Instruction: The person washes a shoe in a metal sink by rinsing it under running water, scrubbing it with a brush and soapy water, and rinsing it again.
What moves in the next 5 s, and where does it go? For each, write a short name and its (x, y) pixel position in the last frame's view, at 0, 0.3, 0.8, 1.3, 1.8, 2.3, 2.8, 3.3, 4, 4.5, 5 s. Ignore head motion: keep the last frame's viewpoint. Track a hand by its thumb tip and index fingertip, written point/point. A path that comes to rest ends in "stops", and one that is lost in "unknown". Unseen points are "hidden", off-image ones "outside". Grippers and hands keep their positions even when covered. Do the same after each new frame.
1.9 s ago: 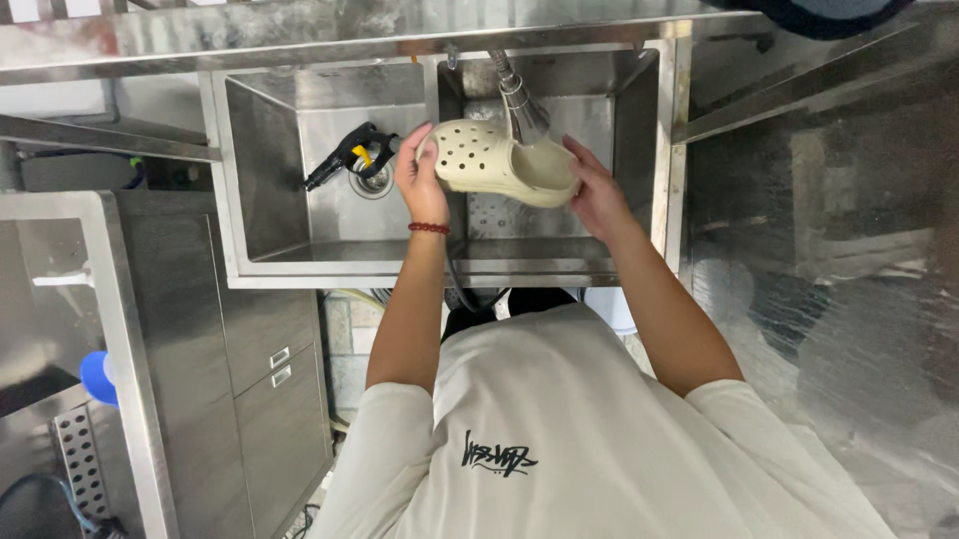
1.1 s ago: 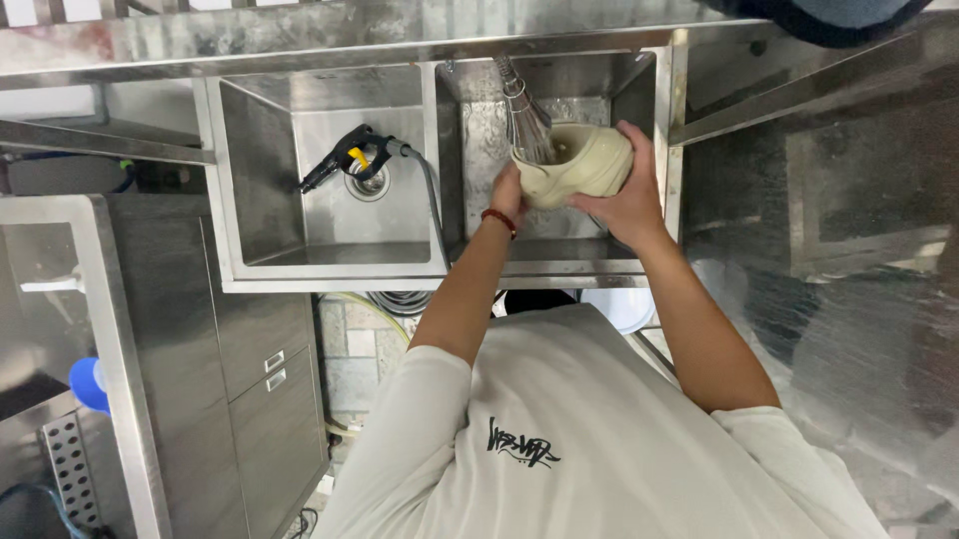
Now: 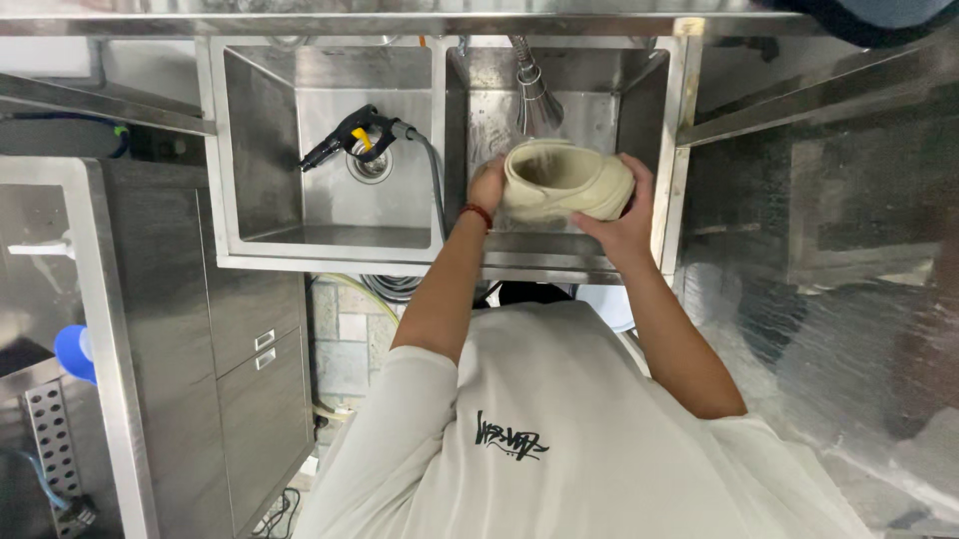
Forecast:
cream clog shoe: (566, 183) (559, 169) (496, 163) (499, 170) (480, 166) (552, 169) (610, 160) (603, 169) (610, 159) (607, 173) (583, 181)
left hand: (501, 147)/(521, 153) (502, 144)/(505, 142) (449, 154)/(441, 135) (431, 152)/(453, 160) (401, 148)/(422, 158) (475, 146)/(493, 149) (545, 151)/(538, 137) (538, 131)/(544, 132) (568, 170)/(546, 133) (523, 139)/(531, 142) (509, 135)/(509, 129)
right hand: (573, 218)/(619, 156) (629, 163)/(624, 141) (558, 157)/(555, 128) (557, 136)/(543, 140) (539, 150)/(528, 138) (617, 138)/(606, 134) (689, 149)/(676, 141) (672, 179)/(649, 166) (673, 186)/(676, 168) (696, 189)/(672, 169) (664, 190)/(614, 187)

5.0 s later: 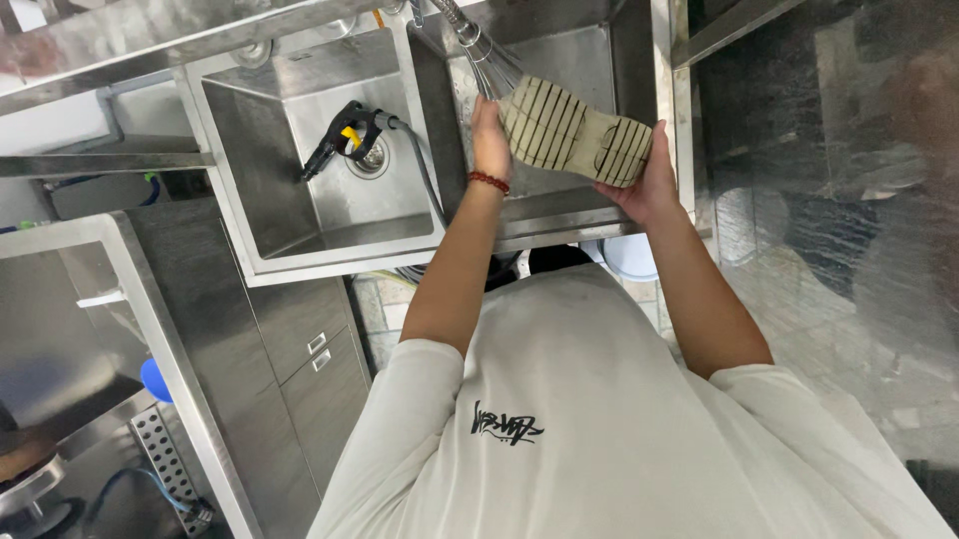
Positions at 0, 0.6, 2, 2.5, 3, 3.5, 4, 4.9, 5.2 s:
cream clog shoe: (577, 135) (550, 136) (530, 117) (516, 123) (484, 128) (462, 139) (479, 157) (509, 136) (545, 132)
left hand: (491, 103)/(492, 96) (466, 95)/(472, 76) (464, 115)/(480, 105) (468, 135)/(486, 129) (424, 137)/(413, 137) (414, 152)/(395, 142) (406, 165)/(403, 156) (434, 148)/(435, 133) (479, 127)/(502, 119)
right hand: (666, 127)/(612, 134) (625, 127)/(601, 121) (556, 96)/(585, 55) (545, 105)/(562, 58) (567, 83)/(547, 77) (527, 112)/(526, 86) (531, 92)/(513, 108) (574, 98)/(555, 85) (563, 149)/(603, 65)

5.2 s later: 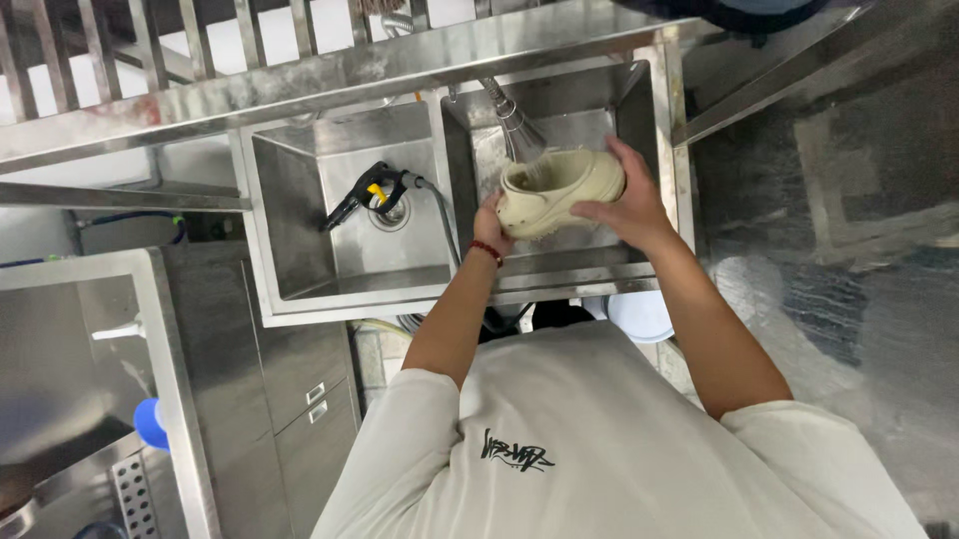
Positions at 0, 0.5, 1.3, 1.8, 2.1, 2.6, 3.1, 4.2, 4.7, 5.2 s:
cream clog shoe: (557, 192) (586, 183) (590, 202) (573, 186) (532, 188) (482, 199) (540, 198) (545, 187) (497, 199) (495, 209)
left hand: (496, 186)/(516, 180) (531, 174)/(540, 171) (524, 168)/(543, 173) (507, 170)/(520, 172) (469, 180)/(476, 163) (433, 203)/(423, 186) (472, 183)/(489, 185) (482, 149)/(497, 144) (440, 184)/(443, 175) (428, 200)/(439, 187)
right hand: (577, 205)/(613, 136) (575, 212)/(612, 152) (578, 232)/(621, 170) (635, 171)/(632, 146) (612, 160)/(590, 150) (537, 181)/(536, 155) (596, 161)/(581, 167) (609, 173)/(586, 186) (558, 161)/(544, 160) (560, 163)/(532, 189)

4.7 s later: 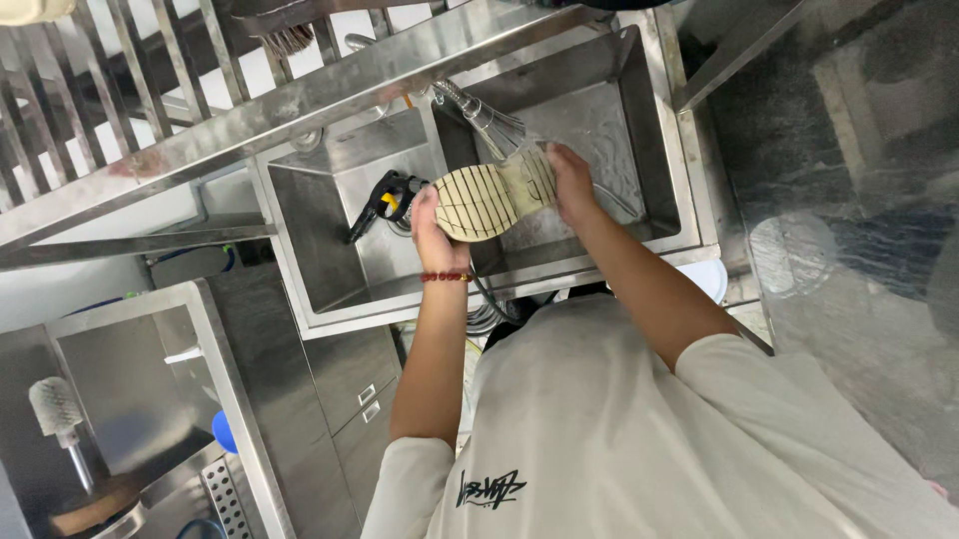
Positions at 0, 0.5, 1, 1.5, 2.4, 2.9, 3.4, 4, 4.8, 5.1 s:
cream clog shoe: (491, 195) (490, 205) (561, 178) (532, 175) (471, 186) (526, 171) (559, 154) (569, 148) (590, 173) (590, 164)
left hand: (428, 190)/(432, 180) (417, 207)/(428, 192) (503, 175)/(521, 176) (481, 163)/(494, 150) (440, 199)/(415, 184) (455, 183)/(468, 167) (518, 151)/(536, 140) (556, 155)/(580, 144) (541, 156)/(561, 147) (544, 150)/(555, 146)
right hand: (553, 146)/(539, 147) (553, 148)/(530, 179) (592, 159)/(597, 131) (543, 212)/(574, 136) (525, 164)/(530, 140) (575, 146)/(577, 120) (549, 185)/(564, 118) (552, 185)/(567, 82) (580, 212)/(614, 139) (585, 211)/(623, 130)

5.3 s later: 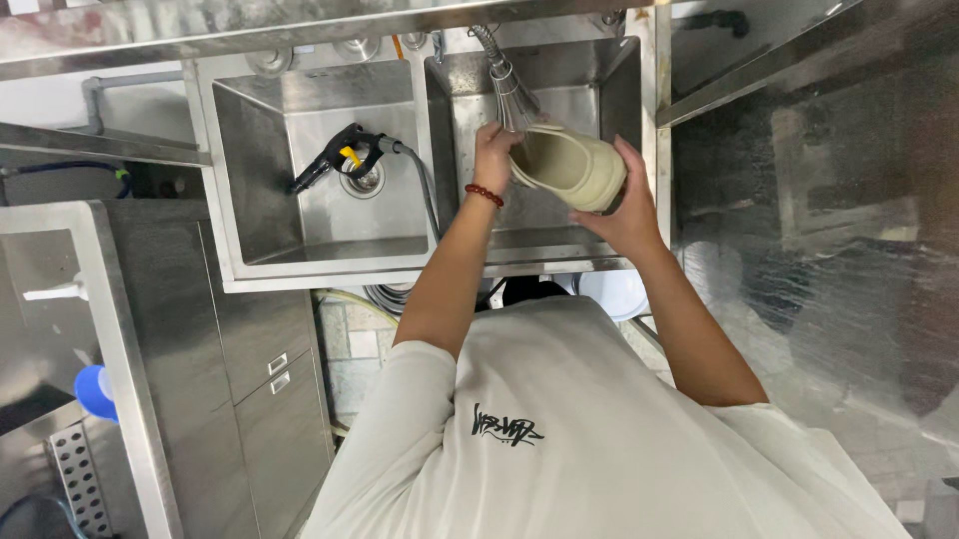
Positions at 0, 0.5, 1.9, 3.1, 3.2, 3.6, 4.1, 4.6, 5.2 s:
cream clog shoe: (566, 165) (490, 152) (476, 171) (472, 174) (469, 177) (504, 167) (568, 149) (578, 148) (575, 154)
left hand: (511, 134)/(515, 142) (484, 138)/(496, 122) (406, 157)/(405, 149) (435, 187)/(424, 180) (433, 186)/(420, 179) (475, 170)/(457, 165) (526, 140)/(516, 138) (520, 127)/(539, 127) (535, 146)/(545, 134)
right hand: (570, 217)/(618, 137) (540, 160)/(542, 143) (541, 151)/(517, 134) (519, 129)/(515, 143) (510, 138)/(509, 143) (524, 161)/(542, 114) (630, 136)/(598, 132) (645, 150)/(608, 137) (632, 153)/(596, 142)

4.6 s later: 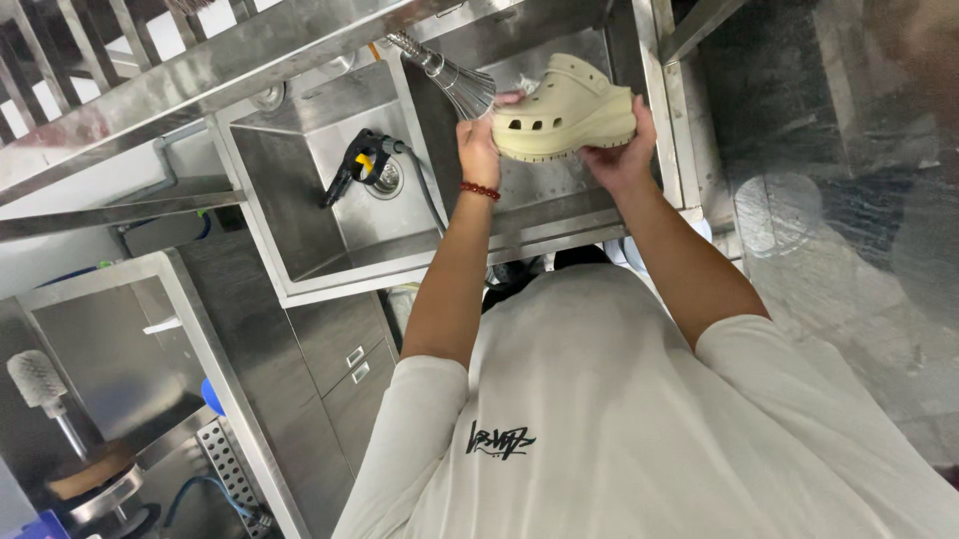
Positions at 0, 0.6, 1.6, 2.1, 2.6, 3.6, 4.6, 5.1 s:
cream clog shoe: (562, 115) (561, 122) (493, 145) (434, 172) (395, 188) (356, 202) (277, 266) (220, 336)
left hand: (491, 110)/(512, 104) (510, 126)/(520, 111) (410, 128)/(433, 112) (369, 177)/(362, 165) (329, 208)/(317, 196) (319, 222)/(292, 212) (249, 262)/(231, 271) (182, 357)/(178, 356)
right hand: (642, 100)/(600, 93) (630, 106)/(591, 100) (561, 111)/(543, 110) (517, 106)/(506, 116) (498, 119)/(500, 124) (465, 100)/(459, 109) (554, 153)/(551, 137) (505, 206)/(515, 154)

